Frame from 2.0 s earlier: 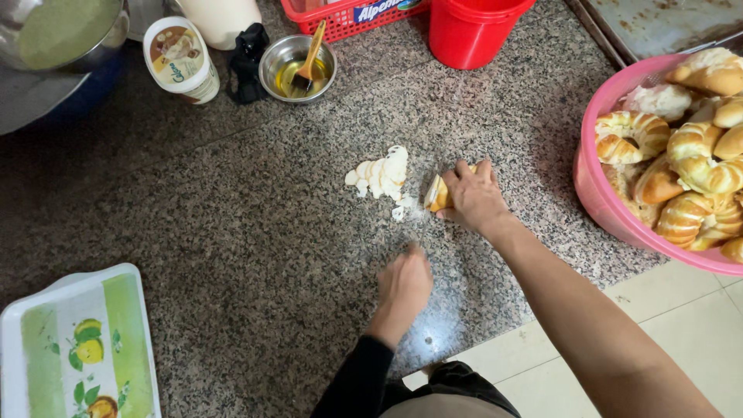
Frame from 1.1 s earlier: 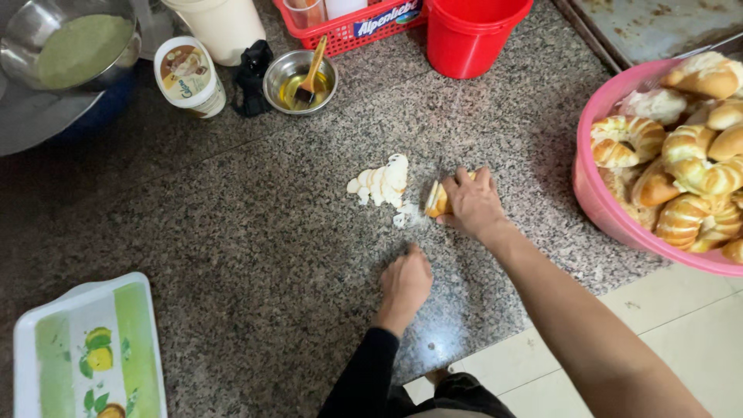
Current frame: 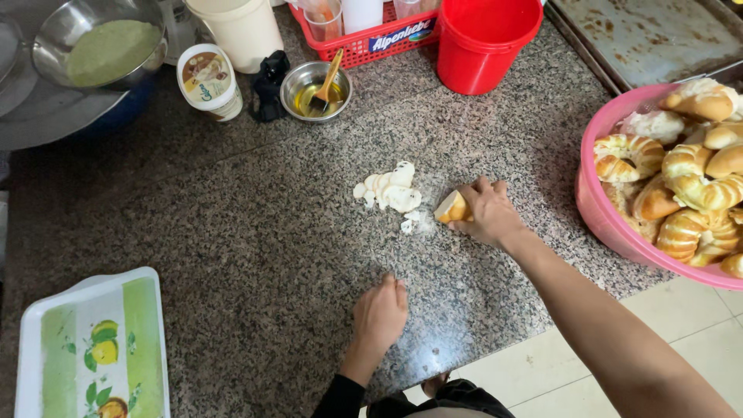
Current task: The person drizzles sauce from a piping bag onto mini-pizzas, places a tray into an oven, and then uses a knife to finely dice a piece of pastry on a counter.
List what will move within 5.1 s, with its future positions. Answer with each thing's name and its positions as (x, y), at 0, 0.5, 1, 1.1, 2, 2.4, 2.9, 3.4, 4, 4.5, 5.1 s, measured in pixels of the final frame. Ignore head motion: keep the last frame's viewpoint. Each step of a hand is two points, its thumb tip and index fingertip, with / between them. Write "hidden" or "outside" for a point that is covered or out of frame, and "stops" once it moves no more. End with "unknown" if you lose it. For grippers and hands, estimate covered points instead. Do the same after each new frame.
thin-bladed knife: (398, 242) (437, 225) (440, 233) (438, 229) (428, 245) (424, 253) (424, 251) (424, 254) (423, 246) (399, 236) (436, 233)
left hand: (400, 280)/(394, 283) (436, 262)/(425, 259) (436, 273)/(427, 269) (437, 269)/(425, 264) (428, 287)/(417, 283) (423, 298)/(414, 292) (421, 298)/(408, 289) (421, 300)/(411, 296) (420, 291)/(412, 292) (397, 273)/(392, 276) (432, 272)/(422, 269)

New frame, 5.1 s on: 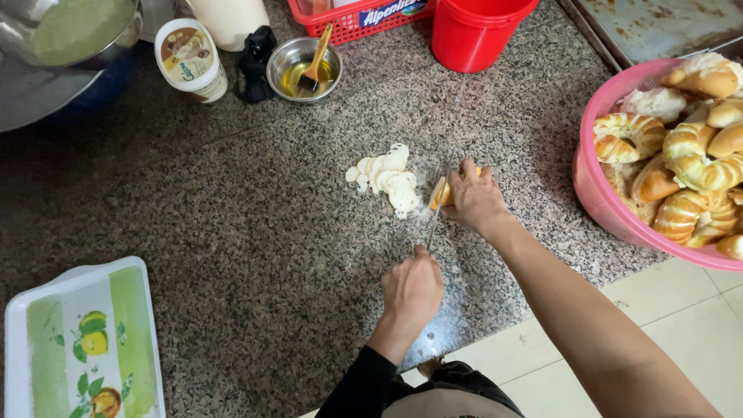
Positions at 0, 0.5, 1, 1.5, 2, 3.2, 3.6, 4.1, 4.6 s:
thin-bladed knife: (435, 217) (435, 218) (430, 221) (432, 212) (431, 209) (420, 242) (417, 247) (404, 222) (441, 217)
left hand: (431, 257)/(420, 254) (430, 260)/(419, 248) (429, 262)/(419, 260) (428, 254)/(419, 251) (431, 253)/(423, 253) (414, 292)/(405, 283) (413, 294)/(405, 293) (402, 259)/(396, 261) (435, 259)/(424, 251)

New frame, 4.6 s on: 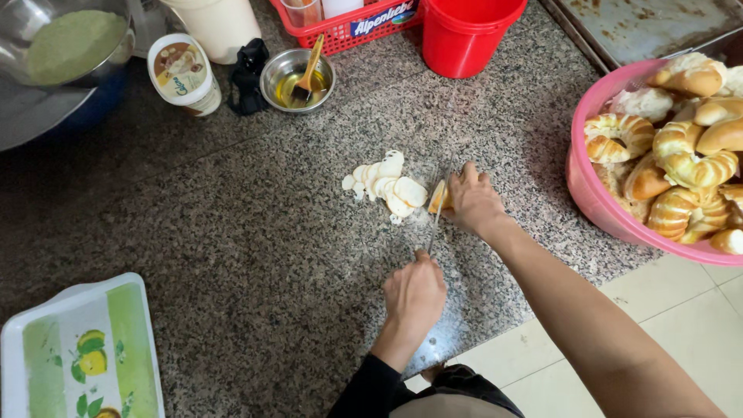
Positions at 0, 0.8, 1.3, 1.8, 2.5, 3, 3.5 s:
thin-bladed knife: (437, 218) (435, 222) (428, 237) (433, 226) (424, 231) (422, 243) (416, 249)
left hand: (432, 260)/(421, 253) (431, 261)/(421, 257) (426, 281)/(417, 275) (430, 271)/(421, 266) (422, 275)/(416, 274) (421, 285)/(411, 282) (416, 296)/(406, 292)

